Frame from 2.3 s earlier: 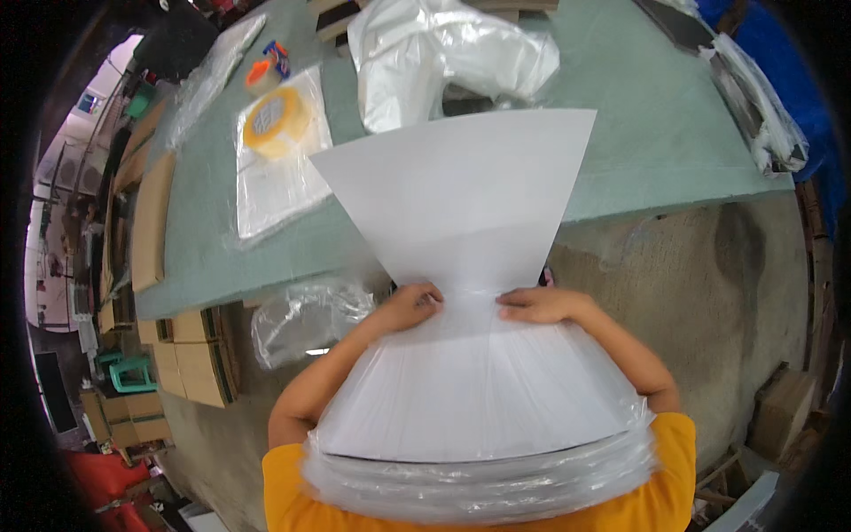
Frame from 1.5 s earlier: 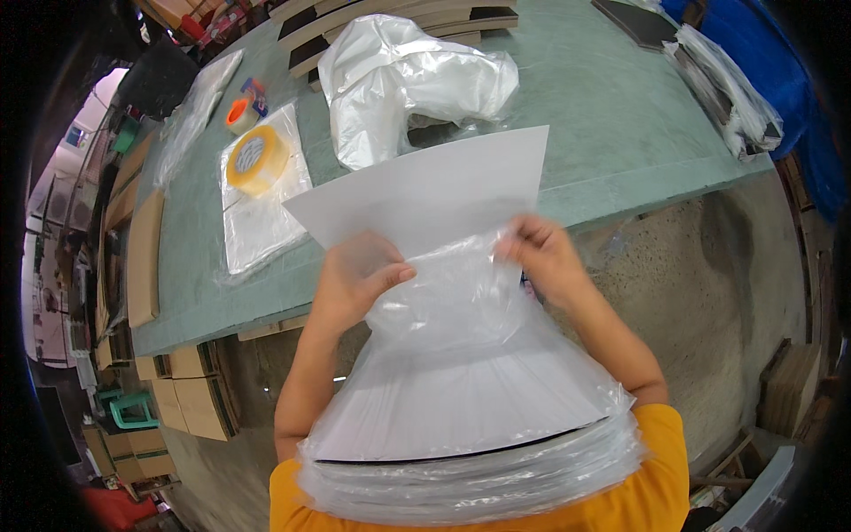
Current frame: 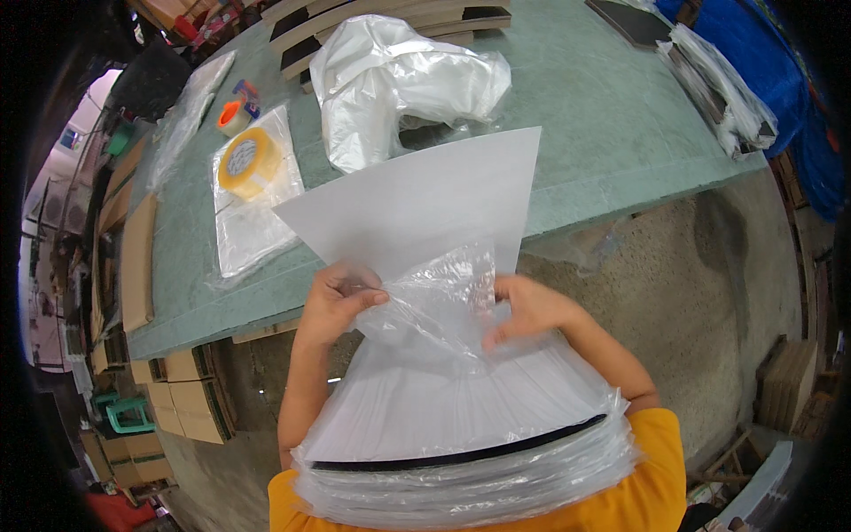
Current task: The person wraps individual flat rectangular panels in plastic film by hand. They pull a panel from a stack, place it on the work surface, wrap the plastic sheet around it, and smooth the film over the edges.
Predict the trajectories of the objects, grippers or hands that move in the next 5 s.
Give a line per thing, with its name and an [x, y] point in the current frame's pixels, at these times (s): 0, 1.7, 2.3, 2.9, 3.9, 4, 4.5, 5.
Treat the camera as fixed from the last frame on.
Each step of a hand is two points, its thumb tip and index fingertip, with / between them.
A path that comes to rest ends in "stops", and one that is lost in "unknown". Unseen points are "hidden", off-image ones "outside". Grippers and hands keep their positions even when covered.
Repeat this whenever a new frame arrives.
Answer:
bundle of plastic-wrapped panels: [463, 436] [463, 436] [463, 436] [463, 436] [463, 436] [463, 436] [463, 427] [461, 418]
single white-faced panel: [425, 215] [425, 215] [425, 215] [425, 215] [412, 232] [432, 225] [450, 323] [434, 371]
clear plastic bag: [432, 303] [359, 239] [400, 206] [439, 295] [389, 207] [422, 189] [451, 323] [437, 372]
left hand: [387, 295]/[376, 288] [384, 266]/[395, 249] [337, 231]/[340, 220] [364, 339]/[358, 304] [240, 242]/[231, 196] [272, 242]/[287, 196] [363, 325]/[367, 325] [353, 457]/[398, 446]
right hand: [482, 337]/[478, 315] [405, 286]/[406, 232] [451, 193]/[423, 198] [482, 315]/[483, 304] [556, 176]/[522, 127] [579, 176]/[551, 126] [528, 295]/[524, 292] [590, 397]/[528, 407]

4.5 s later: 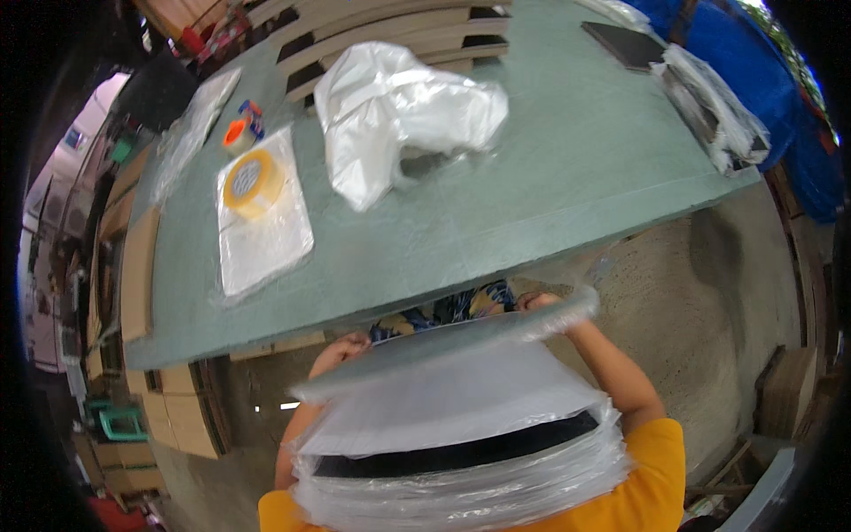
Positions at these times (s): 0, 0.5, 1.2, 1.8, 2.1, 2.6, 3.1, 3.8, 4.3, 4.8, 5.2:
bundle of plastic-wrapped panels: [459, 446] [452, 435] [453, 387] [558, 60] [517, 75] [463, 84] [643, 136] [723, 83] [711, 104] [713, 96] [718, 95]
single white-faced panel: [445, 346] [424, 388] hidden hidden hidden hidden hidden hidden hidden hidden hidden
clear plastic bag: [445, 346] [432, 391] hidden hidden hidden hidden hidden hidden hidden hidden hidden
left hand: [361, 347]/[364, 347] [352, 470]/[396, 460] [355, 361]/[348, 351] [354, 77]/[338, 70] [324, 109]/[311, 107] [381, 199]/[382, 194] [603, 120]/[576, 133] [597, 167]/[589, 154] [598, 168]/[591, 155] [597, 165]/[592, 152] outside
right hand: [521, 318]/[517, 315] [577, 412]/[518, 423] [510, 335]/[515, 306] [671, 69]/[663, 44] [642, 82]/[642, 46] [542, 195]/[558, 161] [685, 203]/[672, 199] [750, 104]/[743, 102] [736, 120]/[732, 122] [749, 116]/[769, 122] [733, 118]/[727, 125]

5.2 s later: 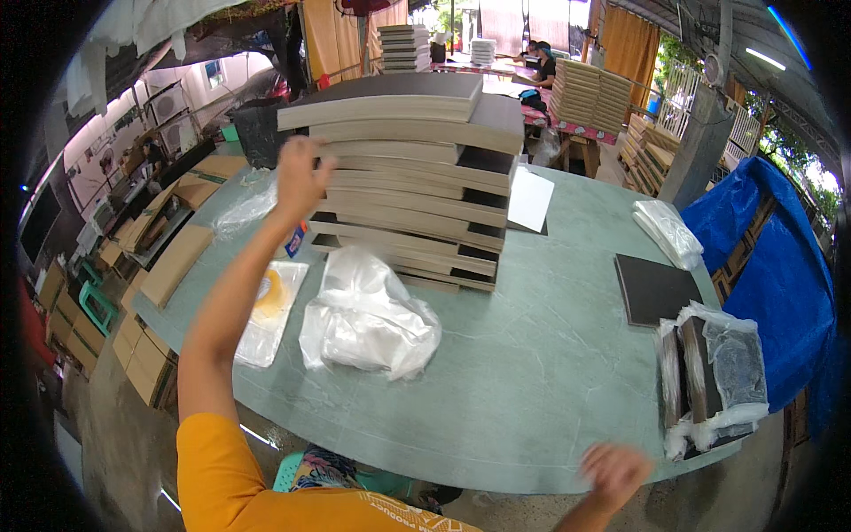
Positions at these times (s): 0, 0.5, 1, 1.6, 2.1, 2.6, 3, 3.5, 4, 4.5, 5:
stack of black-faced panels: [386, 100] [402, 95] [390, 106] [385, 98] [389, 108] [367, 329] [325, 373] [311, 427] [300, 418] [308, 421] [326, 422]
bunch of clear plastic bags: hidden hidden hidden hidden hidden hidden hidden hidden [366, 319] [364, 263] [268, 371]
left hand: [332, 161]/[321, 144] [287, 97]/[296, 101] [329, 140]/[339, 124] [271, 205]/[280, 210] [264, 206]/[277, 215] [305, 316]/[321, 298] [276, 409]/[269, 371] [231, 392]/[233, 372] [355, 327]/[356, 317] [347, 237]/[353, 247] [268, 443]/[272, 434]
right hand: [618, 473]/[608, 474] outside [419, 220]/[401, 221] [360, 104]/[391, 125] [364, 134]/[392, 131] [367, 411]/[400, 406] [365, 433]/[386, 417] [340, 441]/[370, 421] [327, 427]/[364, 411] [335, 431]/[369, 414] [335, 420]/[366, 405]

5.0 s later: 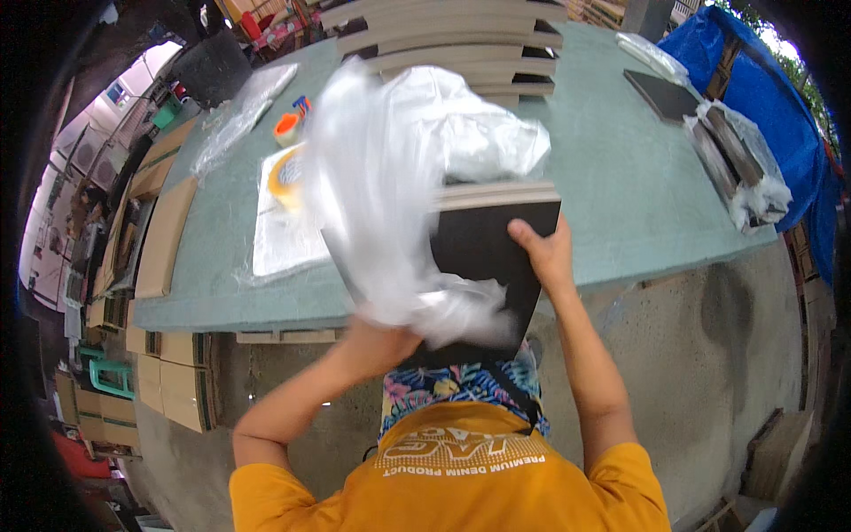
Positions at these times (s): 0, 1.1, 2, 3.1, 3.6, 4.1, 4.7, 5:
stack of black-faced panels: [465, 266] [441, 256] stops
bunch of clear plastic bags: [386, 213] [418, 337] [424, 330] [399, 348] [429, 346] [426, 345] [447, 328] [380, 347]
left hand: [420, 323]/[418, 307] [374, 303]/[390, 319] [370, 314]/[371, 316] [439, 327]/[434, 321] [452, 344]/[442, 305] [428, 347]/[415, 300] [387, 348]/[392, 338] [256, 316]/[251, 301]
right hand: [509, 227]/[525, 202] [466, 377]/[447, 351] [439, 349]/[441, 344] [437, 310]/[429, 308] [484, 285]/[478, 295] [476, 336]/[481, 326] [557, 276]/[537, 284] [500, 313]/[500, 318]

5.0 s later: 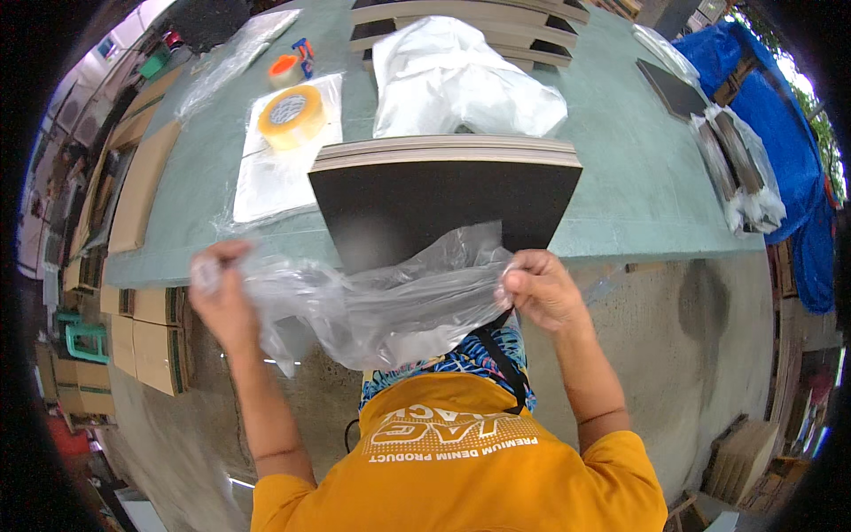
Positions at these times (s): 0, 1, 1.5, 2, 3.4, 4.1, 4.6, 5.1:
bunch of clear plastic bags: [379, 303] [384, 314] [349, 317] [363, 285] [301, 274] [281, 277] [307, 298] [305, 346]
single black-and-white panel: hidden hidden hidden hidden hidden [431, 271] [453, 406] [445, 410]
left hand: [236, 265]/[230, 248] [383, 278]/[377, 278] [427, 304]/[413, 291] [335, 241]/[325, 233] [374, 369]/[373, 364] [285, 265]/[303, 221] [343, 370]/[360, 362] [352, 401]/[364, 382]
right hand: [515, 272]/[512, 279] [539, 261]/[520, 286] [449, 281]/[453, 286] [462, 291]/[460, 304] [544, 276]/[541, 264] [611, 260]/[613, 232] [538, 358]/[527, 349] [578, 317]/[554, 329]

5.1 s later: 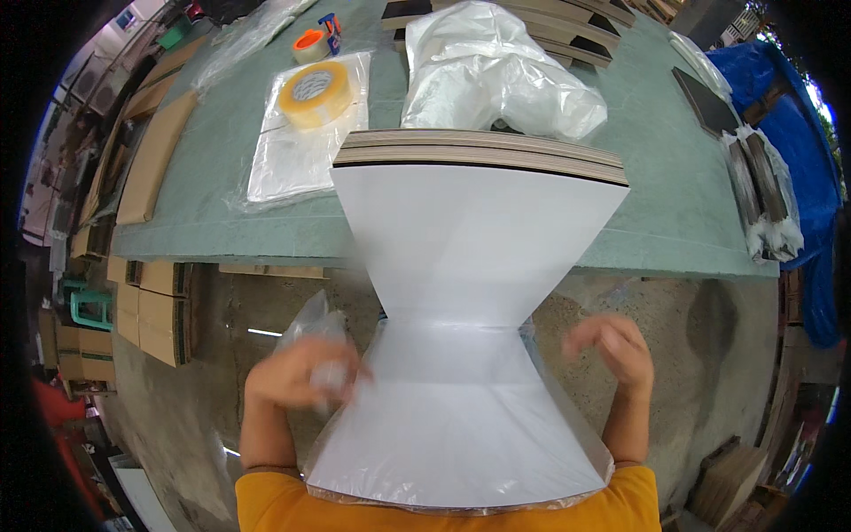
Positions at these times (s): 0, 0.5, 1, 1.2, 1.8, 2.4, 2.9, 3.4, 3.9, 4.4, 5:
bunch of clear plastic bags: [316, 343] [353, 308] [436, 300] [438, 282] [390, 275] [403, 289] [380, 285] [416, 349] [320, 287] [319, 330] [321, 345]
single black-and-white panel: [468, 239] [468, 239] [468, 239] [468, 239] [468, 239] [468, 239] [468, 239] [468, 239] [468, 239] [470, 306] [451, 417]
left hand: [363, 404]/[377, 384] [488, 309]/[474, 307] [460, 220]/[445, 247] [390, 174]/[389, 204] [364, 252]/[355, 247] [333, 239]/[325, 230] [488, 328]/[493, 293] [384, 394]/[408, 389] [263, 201]/[249, 170] [289, 309]/[320, 253] [372, 394]/[389, 371]
right hand: [603, 335]/[576, 344] [449, 369]/[441, 347] [479, 326]/[468, 312] [504, 318]/[492, 310] [539, 265]/[510, 294] [528, 284]/[531, 296] [486, 329]/[481, 312] [516, 387]/[523, 360] [586, 298]/[571, 257] [643, 306]/[634, 288] [588, 303]/[580, 301]

